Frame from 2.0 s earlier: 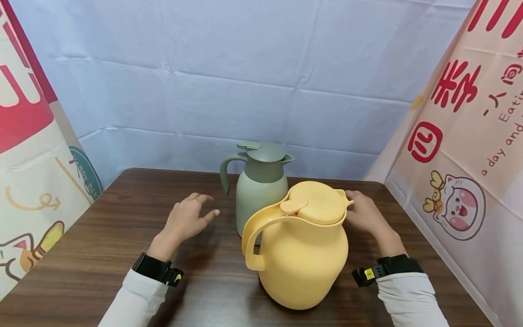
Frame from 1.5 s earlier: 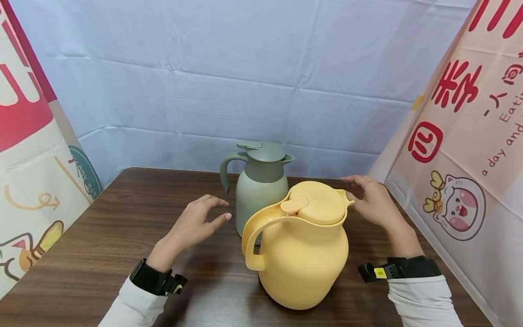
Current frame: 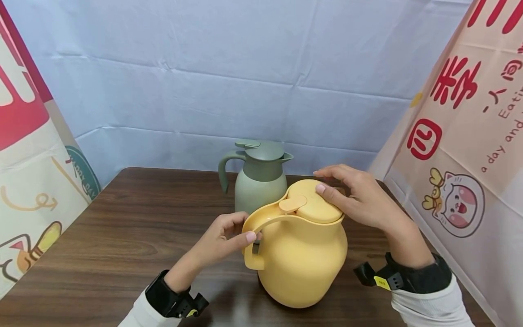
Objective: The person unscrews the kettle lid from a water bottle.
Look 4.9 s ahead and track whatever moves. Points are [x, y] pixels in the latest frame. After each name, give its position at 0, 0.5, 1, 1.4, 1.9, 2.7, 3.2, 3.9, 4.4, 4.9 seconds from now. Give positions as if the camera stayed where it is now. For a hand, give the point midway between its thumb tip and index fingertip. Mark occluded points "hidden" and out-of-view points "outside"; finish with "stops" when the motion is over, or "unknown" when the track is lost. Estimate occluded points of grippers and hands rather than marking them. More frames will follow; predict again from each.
left hand: [263, 233] [268, 245] [264, 236] [265, 236] [263, 240] stops
right hand: [323, 183] [318, 186] [311, 191] [307, 193] [302, 198] [299, 198] [296, 207] [304, 214] [328, 219] [321, 221]

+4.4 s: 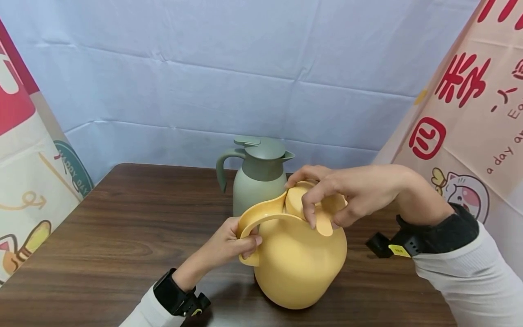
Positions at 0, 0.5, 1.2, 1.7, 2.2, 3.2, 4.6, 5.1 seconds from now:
right hand: [333, 224] [326, 227] [307, 214] [320, 220] [345, 219] [323, 176] [286, 204] [302, 227]

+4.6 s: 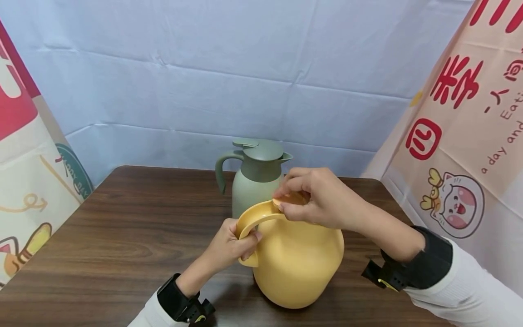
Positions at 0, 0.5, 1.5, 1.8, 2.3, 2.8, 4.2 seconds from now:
right hand: [284, 204] [300, 226] [349, 206] [348, 199] [345, 197] [329, 197] [302, 207]

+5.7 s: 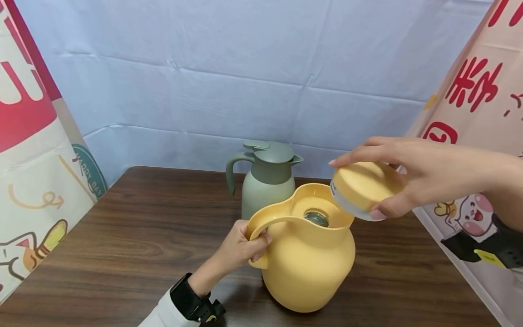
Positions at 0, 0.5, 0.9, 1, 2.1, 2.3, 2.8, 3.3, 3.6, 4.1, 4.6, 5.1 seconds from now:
yellow screw lid with white underside: [368, 190] [395, 197] [401, 205] [399, 205] [384, 226] [383, 230] [377, 239] [373, 248] [375, 247] [373, 248] [369, 240] [373, 236]
right hand: [358, 193] [385, 198] [392, 206] [391, 208] [375, 226] [373, 229] [367, 243] [361, 249] [364, 250] [361, 240] [366, 227] [380, 232]

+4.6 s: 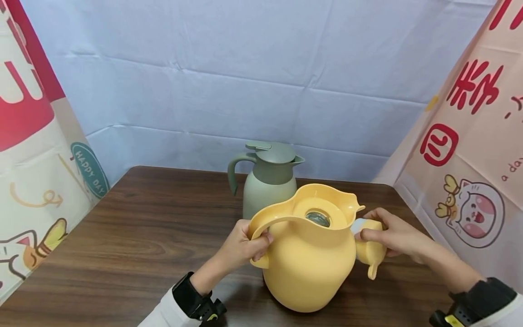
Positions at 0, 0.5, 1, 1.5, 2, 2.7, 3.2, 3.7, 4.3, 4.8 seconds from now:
yellow thermos jug: [309, 253] [309, 253] [309, 253] [308, 253] [308, 253] [308, 253] [308, 253] [308, 252] [311, 250] [327, 236]
yellow screw lid with white underside: [369, 241] [374, 237] [377, 233] [374, 236] [372, 236] [365, 254] [359, 263] [359, 266] [359, 266] [371, 253]
left hand: [272, 244] [273, 244] [273, 244] [272, 243] [273, 243] [274, 243] [273, 243] [274, 247] [278, 247] [306, 238]
right hand: [367, 228] [381, 233] [385, 231] [380, 236] [378, 239] [371, 257] [367, 266] [366, 268] [367, 269] [379, 258]

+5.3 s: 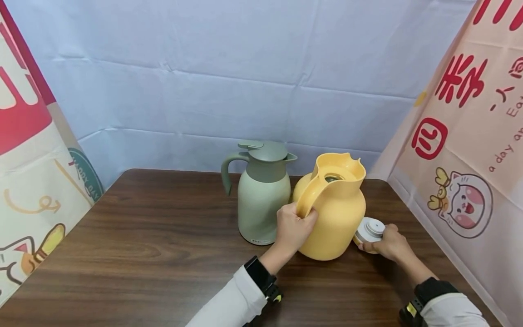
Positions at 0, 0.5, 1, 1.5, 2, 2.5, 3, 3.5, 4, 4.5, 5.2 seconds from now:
yellow thermos jug: [328, 208] [329, 192] [326, 181] stops
yellow screw lid with white underside: [370, 233] [368, 219] [363, 211] stops
left hand: [315, 217] [322, 201] [329, 190] [329, 185] [331, 185] [330, 183] [327, 188] [320, 196] [315, 222] [297, 227] [252, 218]
right hand: [380, 238] [379, 226] [375, 216] [371, 211] [372, 212] [371, 207] [369, 202] [364, 204] [354, 210] [339, 218] [315, 226]

